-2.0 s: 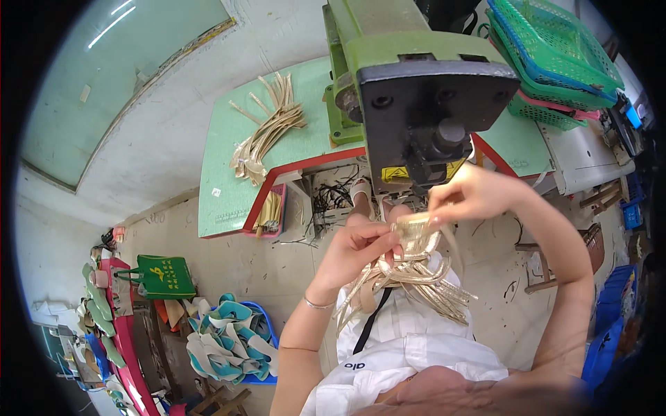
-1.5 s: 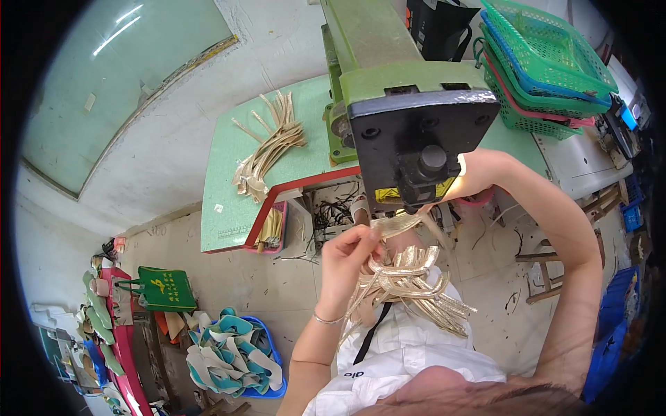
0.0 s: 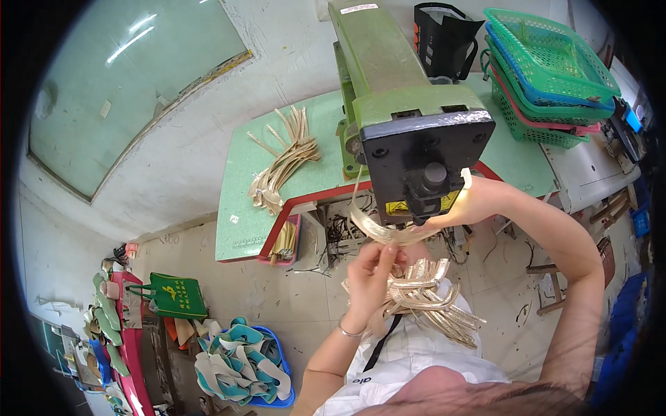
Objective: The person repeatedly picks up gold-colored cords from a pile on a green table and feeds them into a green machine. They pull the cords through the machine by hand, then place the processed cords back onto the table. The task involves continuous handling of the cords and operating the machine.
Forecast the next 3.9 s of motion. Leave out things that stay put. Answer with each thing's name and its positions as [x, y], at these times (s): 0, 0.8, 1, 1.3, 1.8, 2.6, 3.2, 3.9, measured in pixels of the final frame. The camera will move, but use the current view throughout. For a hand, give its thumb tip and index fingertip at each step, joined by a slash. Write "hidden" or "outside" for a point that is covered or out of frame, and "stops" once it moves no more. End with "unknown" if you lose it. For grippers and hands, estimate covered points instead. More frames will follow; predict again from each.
gold strap: [393, 236] [433, 244] [438, 229] [437, 227] [402, 237] [416, 229] [446, 216] [397, 237]
left hand: [392, 248]/[400, 251] [414, 254]/[419, 259] [416, 241]/[421, 256] [411, 237]/[417, 252] [382, 252]/[394, 257] [393, 248]/[396, 255] [407, 236]/[410, 248] [355, 263]/[365, 266]
right hand: [425, 227]/[409, 201] [442, 234]/[452, 265] [464, 209]/[473, 252] [459, 215]/[468, 242] [427, 231]/[427, 235] [459, 197]/[459, 197] [488, 199]/[465, 204] [438, 226]/[437, 235]

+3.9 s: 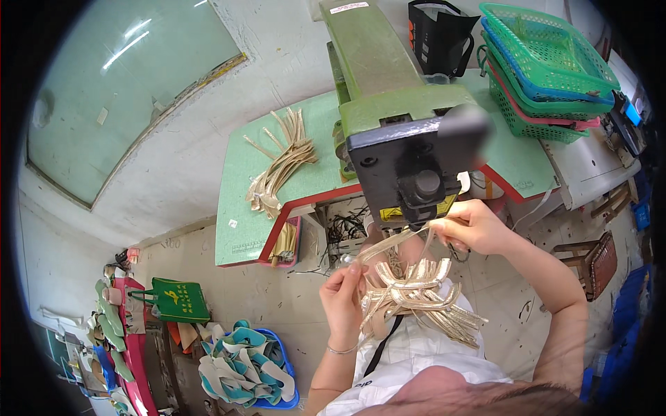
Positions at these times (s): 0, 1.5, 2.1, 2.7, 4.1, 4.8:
gold strap: [395, 239] [389, 244] [391, 246] [269, 173] hidden hidden
gold strap: hidden hidden hidden [405, 283] [431, 235] [377, 241]
left hand: [353, 266]/[363, 269] [340, 260]/[338, 248] [365, 262]/[372, 270] [278, 155]/[270, 156] [413, 247]/[422, 265] [330, 225]/[339, 237]
right hand: [437, 228]/[436, 237] [416, 236]/[418, 240] [412, 245]/[414, 256] [425, 278]/[420, 285] [450, 221]/[451, 208] [440, 224]/[436, 205]

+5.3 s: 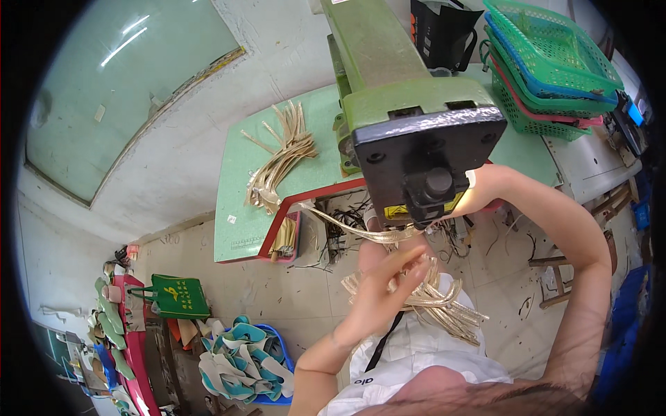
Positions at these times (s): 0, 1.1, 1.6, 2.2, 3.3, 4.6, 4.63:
gold strap: [383, 236] [396, 252] [382, 240] [416, 268] [394, 239] [407, 231] [405, 232]
left hand: [418, 268]/[420, 258] [402, 263]/[405, 268] [386, 251]/[390, 258] [416, 278]/[422, 285] [373, 255]/[378, 258] [385, 246]/[390, 248] [382, 248]/[388, 251]
right hand: [431, 231]/[409, 205] [437, 234]/[440, 236] [429, 230]/[436, 226] [427, 271]/[426, 267] [424, 237]/[421, 233] [452, 218]/[441, 210] [450, 218]/[440, 213]

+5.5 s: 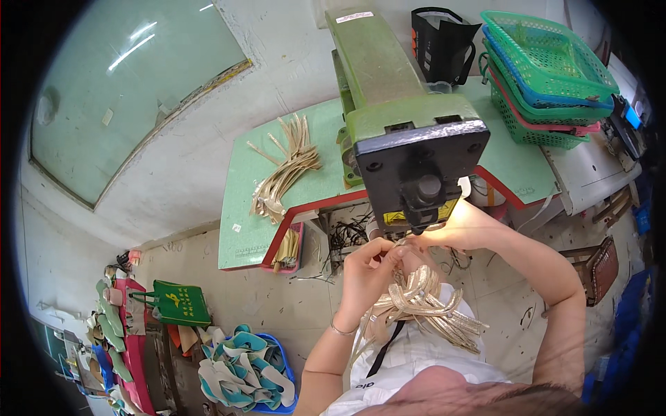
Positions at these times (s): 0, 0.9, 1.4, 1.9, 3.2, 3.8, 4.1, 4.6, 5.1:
gold strap: [406, 240] [418, 245] [393, 246] [265, 183] hidden hidden hidden hidden hidden
gold strap: hidden hidden hidden [416, 281] [426, 244] [390, 247] [368, 247] [383, 243] [382, 249]
left hand: [397, 251]/[397, 252] [398, 260]/[398, 257] [370, 255]/[373, 259] [265, 159]/[264, 163] [411, 253]/[417, 265] [348, 235]/[359, 243] [319, 225]/[322, 227] [422, 247]/[433, 249] [364, 253]/[378, 259]
right hand: [417, 239]/[420, 236] [436, 245]/[433, 251] [413, 248]/[412, 255] [429, 271]/[426, 272] [449, 243]/[450, 233] [441, 222]/[431, 206] [444, 218]/[436, 206] [422, 241]/[407, 214] [424, 245]/[423, 228]

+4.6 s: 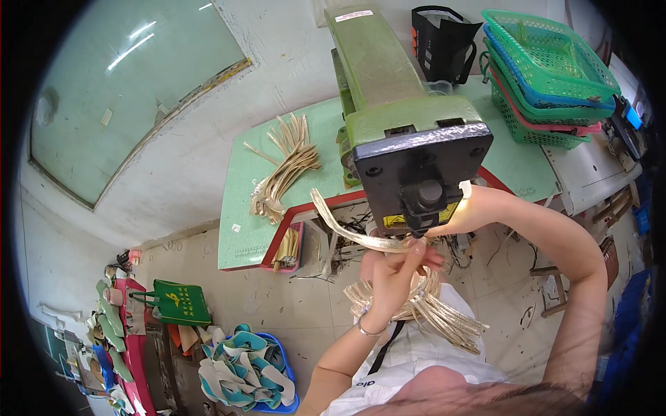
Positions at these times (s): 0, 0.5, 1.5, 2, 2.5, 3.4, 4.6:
gold strap: [383, 244] [382, 250] [442, 236] [413, 244] [399, 249] [443, 226] [381, 251]
left hand: [422, 248]/[433, 250] [364, 254]/[378, 260] [417, 246]/[425, 268] [390, 258]/[405, 260] [395, 254]/[393, 251] [405, 251]/[409, 256] [334, 279]/[344, 283]
right hand: [422, 243]/[406, 215] [424, 246]/[423, 229] [469, 215]/[470, 251] [436, 243]/[436, 253] [419, 244]/[416, 223] [484, 202]/[459, 211] [422, 246]/[417, 246]

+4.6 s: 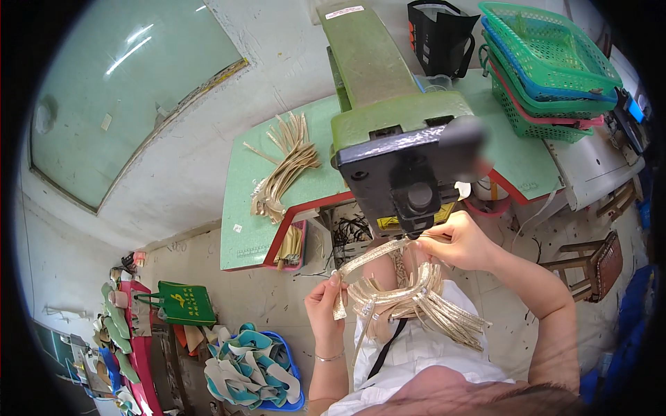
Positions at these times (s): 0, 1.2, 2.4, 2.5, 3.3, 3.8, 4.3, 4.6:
gold strap: [380, 251] [355, 281] hidden hidden hidden hidden hidden hidden
gold strap: hidden hidden [393, 287] [410, 271] [371, 247] [389, 243] stops
left hand: [334, 279]/[344, 283] [322, 258]/[331, 253] [376, 277]/[379, 285] [390, 270]/[395, 277] [327, 230]/[336, 230] [415, 276]/[415, 264] [415, 249]/[426, 244] [382, 254]/[390, 257]
right hand: [421, 245]/[417, 245] [410, 250]/[407, 264] [411, 291]/[410, 285] [431, 267]/[430, 260] [433, 229]/[424, 212] [425, 238]/[409, 214] [423, 240]/[410, 214] [426, 234]/[420, 214]

